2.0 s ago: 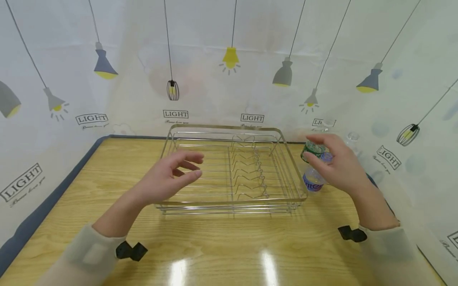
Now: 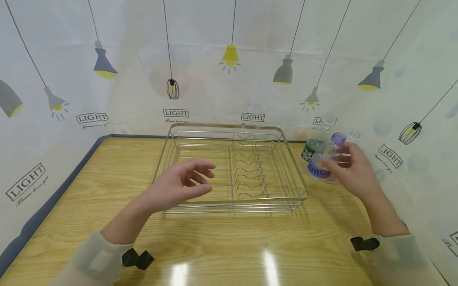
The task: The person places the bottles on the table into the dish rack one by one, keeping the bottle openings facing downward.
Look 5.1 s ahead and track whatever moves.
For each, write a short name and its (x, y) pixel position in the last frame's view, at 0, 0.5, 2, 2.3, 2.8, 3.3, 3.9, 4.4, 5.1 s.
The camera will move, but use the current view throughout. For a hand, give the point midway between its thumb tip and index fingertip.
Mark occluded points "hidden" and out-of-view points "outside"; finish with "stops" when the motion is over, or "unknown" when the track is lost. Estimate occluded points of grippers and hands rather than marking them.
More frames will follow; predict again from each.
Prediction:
small clear bottle with blue label: (326, 158) (316, 147) (234, 168) (233, 169) (228, 163) (221, 157) (222, 157) (225, 165) (226, 167)
left hand: (215, 177) (222, 180) (234, 166) (234, 166) (228, 161) (219, 157) (217, 156) (213, 159) (222, 167)
right hand: (324, 153) (315, 144) (237, 161) (237, 161) (237, 163) (239, 167) (240, 167) (245, 167) (246, 162)

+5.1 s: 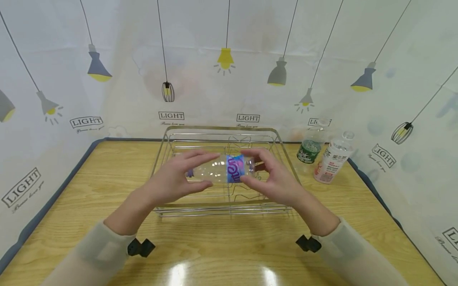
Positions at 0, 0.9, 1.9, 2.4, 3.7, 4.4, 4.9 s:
small clear bottle with blue label: (221, 169) (219, 153) (223, 156) (224, 155) (231, 142) (218, 119) (198, 99)
left hand: (217, 169) (214, 158) (219, 154) (219, 155) (157, 182) stops
right hand: (242, 164) (240, 161) (230, 150) (230, 149) (237, 136) (224, 114) (205, 95)

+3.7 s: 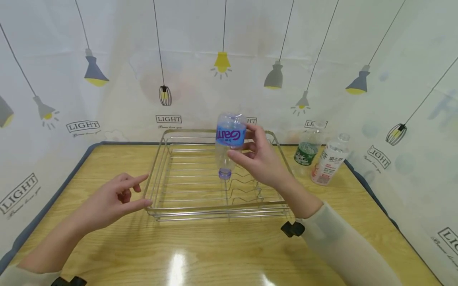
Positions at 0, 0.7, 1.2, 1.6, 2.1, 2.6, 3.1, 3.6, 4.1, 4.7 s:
small clear bottle with blue label: (229, 145) (215, 122) (195, 103) (180, 106) (181, 123) (180, 131) (178, 138) stops
right hand: (235, 139) (221, 117) (202, 99) (187, 102) (188, 118) (186, 126) (184, 133) stops

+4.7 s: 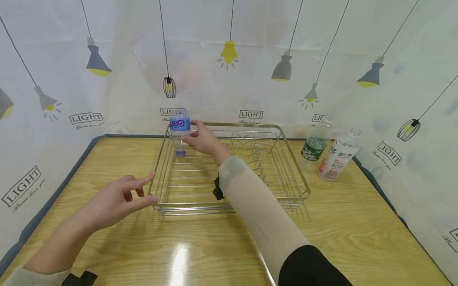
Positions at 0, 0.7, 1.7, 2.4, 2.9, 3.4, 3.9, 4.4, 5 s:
bottle with white and pink label: (339, 156) (339, 156) (339, 156) (339, 156) (339, 156) (339, 156) (340, 156) (345, 153) (344, 141)
right hand: (189, 129) (205, 107) (252, 138) (314, 149) (352, 147) (350, 149) (336, 149) (339, 149) (338, 137)

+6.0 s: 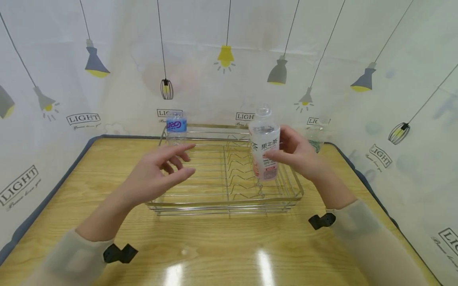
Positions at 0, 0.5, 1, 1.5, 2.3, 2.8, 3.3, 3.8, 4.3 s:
bottle with white and pink label: (265, 146) (238, 156) (230, 158) (219, 150) (219, 155) (219, 157) (218, 155) (216, 145) (220, 147)
left hand: (197, 157) (228, 140) (226, 144) (203, 144) (212, 151) (216, 159) (216, 156) (215, 143) (217, 143)
right hand: (265, 144) (239, 152) (232, 153) (242, 158) (246, 155) (242, 153) (243, 142) (234, 139) (226, 138)

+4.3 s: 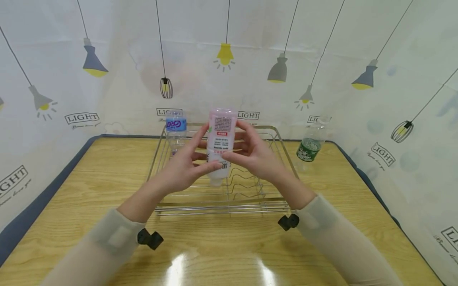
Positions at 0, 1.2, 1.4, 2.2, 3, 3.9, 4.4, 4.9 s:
bottle with white and pink label: (220, 146) (228, 134) (226, 128) (209, 104) (195, 106) (199, 126) stops
left hand: (217, 143) (172, 162) (159, 171) (156, 189) stops
right hand: (226, 137) (234, 124) (232, 119) (217, 99) (202, 100) (205, 118) stops

